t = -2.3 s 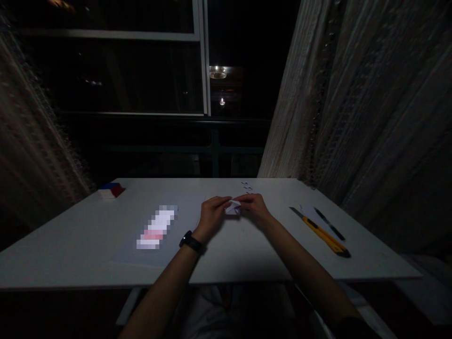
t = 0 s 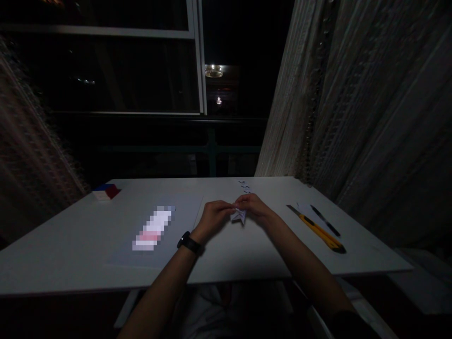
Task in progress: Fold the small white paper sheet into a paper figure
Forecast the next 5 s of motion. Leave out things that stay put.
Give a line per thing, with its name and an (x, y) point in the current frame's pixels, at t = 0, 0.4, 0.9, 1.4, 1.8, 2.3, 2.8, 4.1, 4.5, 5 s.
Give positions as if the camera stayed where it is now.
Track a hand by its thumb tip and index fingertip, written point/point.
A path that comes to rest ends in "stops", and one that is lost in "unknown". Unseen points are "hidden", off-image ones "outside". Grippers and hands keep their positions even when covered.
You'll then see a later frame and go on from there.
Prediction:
small folded white paper: (239, 216) (236, 212) (233, 210) (234, 210) (232, 211) (225, 210) (227, 211) (227, 204) (227, 201) (225, 203)
left hand: (235, 210)/(236, 210) (232, 207)/(232, 207) (229, 204)/(228, 201) (229, 204)/(230, 201) (228, 203)/(228, 200) (225, 201)/(225, 199) (229, 205)/(227, 200) (223, 197)/(225, 202) (229, 204)/(224, 197) (229, 205)/(223, 200)

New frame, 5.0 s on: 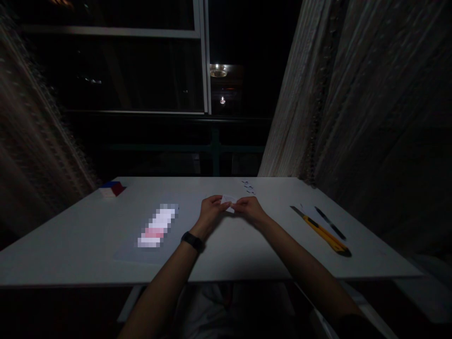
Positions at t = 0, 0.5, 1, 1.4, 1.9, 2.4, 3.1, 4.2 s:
left hand: (233, 204)/(227, 199) (238, 212)/(230, 199) (237, 216)/(232, 204) (238, 217)/(233, 205) (239, 221)/(235, 208) (238, 218)/(233, 207) (237, 213)/(231, 201) (234, 206)/(230, 204)
right hand: (231, 206)/(235, 210) (232, 203)/(237, 208) (231, 210)/(237, 211) (230, 209)/(240, 211) (231, 212)/(237, 214) (230, 207)/(237, 210) (231, 203)/(233, 206) (230, 213)/(231, 200)

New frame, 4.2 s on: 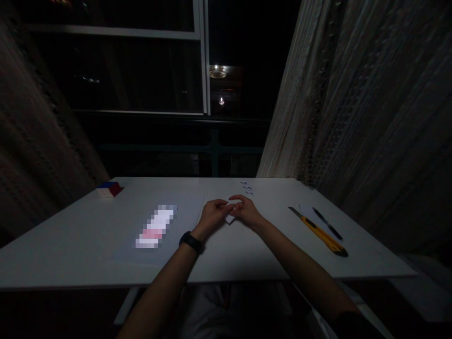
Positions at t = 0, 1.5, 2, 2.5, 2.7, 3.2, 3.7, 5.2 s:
left hand: (233, 207)/(229, 205) (231, 205)/(228, 205) (233, 206)/(231, 207) (230, 203)/(229, 205) (231, 204)/(229, 205) (231, 203)/(228, 204) (231, 203)/(226, 198) (225, 197)/(225, 200)
right hand: (230, 214)/(230, 201) (228, 212)/(230, 203) (229, 214)/(232, 204) (233, 204)/(235, 204) (233, 202)/(238, 205) (230, 212)/(233, 200) stops

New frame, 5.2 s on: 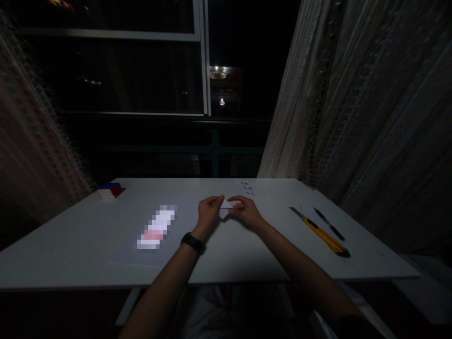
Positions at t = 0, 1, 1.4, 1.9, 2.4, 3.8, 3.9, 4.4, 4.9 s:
left hand: (225, 197)/(225, 201) (226, 198)/(228, 206) (225, 197)/(227, 194) (226, 198)/(226, 210) (230, 205)/(230, 206) (233, 209)/(229, 206) (233, 210)/(230, 206) (233, 208)/(232, 207) (233, 207)/(231, 199)
right hand: (229, 212)/(228, 202) (233, 207)/(231, 200) (234, 206)/(232, 202) (232, 208)/(231, 203) (231, 213)/(229, 209) (233, 205)/(233, 204) stops

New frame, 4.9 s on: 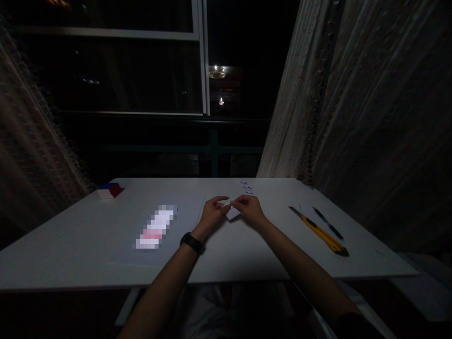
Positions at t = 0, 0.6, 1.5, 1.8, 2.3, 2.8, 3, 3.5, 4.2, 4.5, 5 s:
left hand: (233, 207)/(230, 199) (233, 210)/(231, 203) (232, 211)/(229, 203) (232, 211)/(228, 204) (232, 211)/(229, 204) (232, 210)/(230, 204) (230, 204)/(231, 209) stops
right hand: (231, 203)/(234, 204) (231, 203)/(234, 204) (231, 205)/(236, 206) (231, 205)/(236, 206) (231, 205)/(235, 206) (231, 205)/(236, 203) (230, 208)/(236, 202) (229, 213)/(234, 206) (229, 215)/(232, 205) (230, 215)/(234, 205) (229, 219)/(231, 205)

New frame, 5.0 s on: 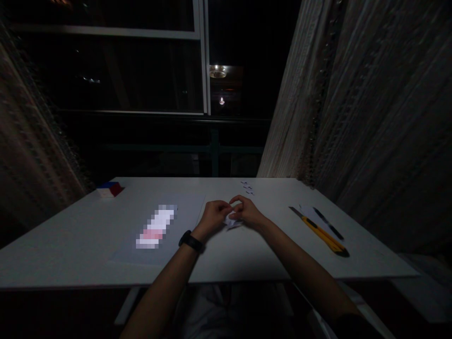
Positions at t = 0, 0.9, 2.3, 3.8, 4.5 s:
right hand: (230, 219)/(231, 205) (231, 219)/(230, 205) (232, 207)/(234, 204) stops

